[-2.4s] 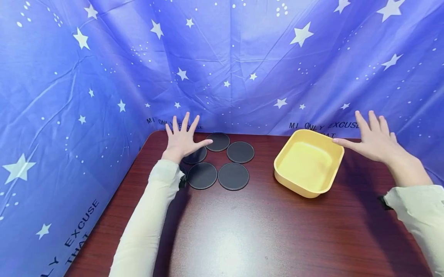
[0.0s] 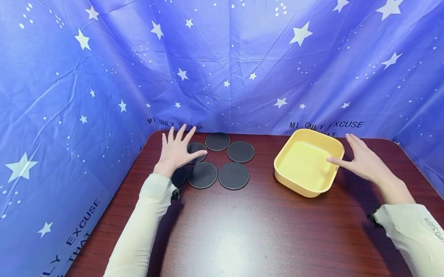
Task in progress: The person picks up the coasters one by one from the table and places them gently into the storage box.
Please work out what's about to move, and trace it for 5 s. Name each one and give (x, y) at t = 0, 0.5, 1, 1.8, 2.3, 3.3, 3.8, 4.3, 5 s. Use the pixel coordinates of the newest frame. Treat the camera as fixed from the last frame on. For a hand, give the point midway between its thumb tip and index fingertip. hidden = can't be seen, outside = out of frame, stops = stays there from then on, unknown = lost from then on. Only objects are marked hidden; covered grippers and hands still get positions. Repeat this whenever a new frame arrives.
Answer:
right hand: (344, 145) (343, 149) (344, 155) stops

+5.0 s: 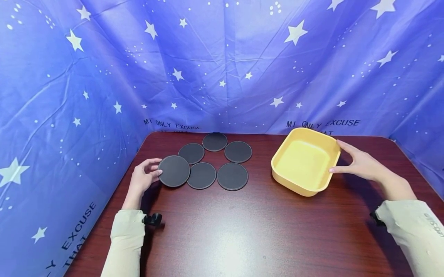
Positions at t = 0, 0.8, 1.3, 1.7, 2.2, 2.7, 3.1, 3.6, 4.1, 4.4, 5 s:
round black coaster: (173, 171) (187, 168) (197, 168) (205, 165) (216, 160) (230, 156) (237, 155) (246, 153) (255, 154) (262, 152) (287, 153)
left hand: (163, 166) (176, 164) (186, 162) (194, 160) (205, 155) (220, 150) (226, 149) (236, 147) (245, 146) (252, 145) (277, 145)

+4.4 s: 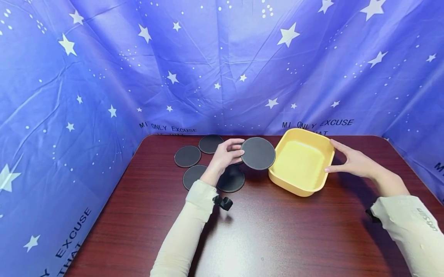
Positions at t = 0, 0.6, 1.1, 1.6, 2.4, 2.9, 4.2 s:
round black coaster: (258, 153) (282, 153) (299, 157) (305, 161) (300, 164) stops
left hand: (248, 146) (273, 146) (291, 149) (296, 153) (301, 152) (302, 152) (250, 146)

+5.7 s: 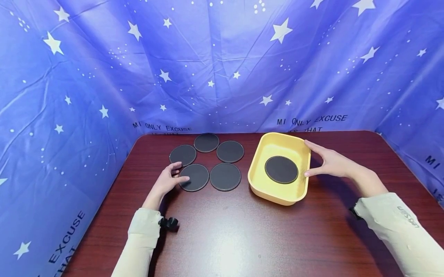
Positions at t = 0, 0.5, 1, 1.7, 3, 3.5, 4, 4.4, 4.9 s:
round black coaster: (194, 177) (194, 177) (193, 177) (195, 170) (240, 158) (256, 157) (274, 158) (285, 164) (285, 167)
left hand: (186, 171) (192, 176) (186, 169) (184, 164) (228, 152) (244, 151) (263, 151) (277, 156) (279, 157)

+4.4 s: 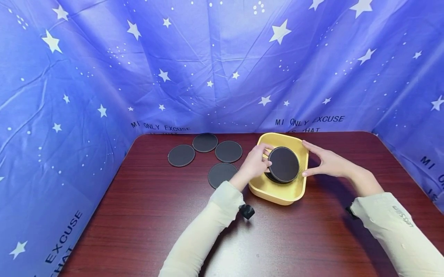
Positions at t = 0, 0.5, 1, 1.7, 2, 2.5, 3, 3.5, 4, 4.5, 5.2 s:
left hand: (276, 156) (277, 157) (277, 158) (281, 156) (279, 154) (265, 149) (242, 149) (220, 156) (216, 166) (218, 171) (222, 175)

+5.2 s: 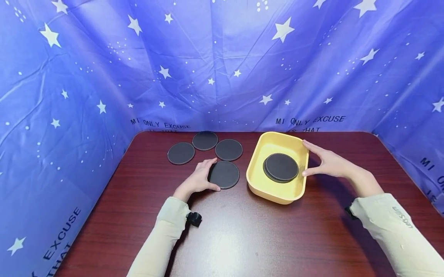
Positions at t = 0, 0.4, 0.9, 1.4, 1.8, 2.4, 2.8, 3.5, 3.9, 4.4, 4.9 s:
round black coaster: (224, 175) (223, 172) (220, 170) (220, 163) (227, 157) (252, 155) (268, 156) (284, 165) stops
left hand: (222, 174) (219, 169) (213, 165) (213, 158) (218, 153) (242, 149) (257, 151) (276, 154) (276, 157) (275, 158) (278, 153)

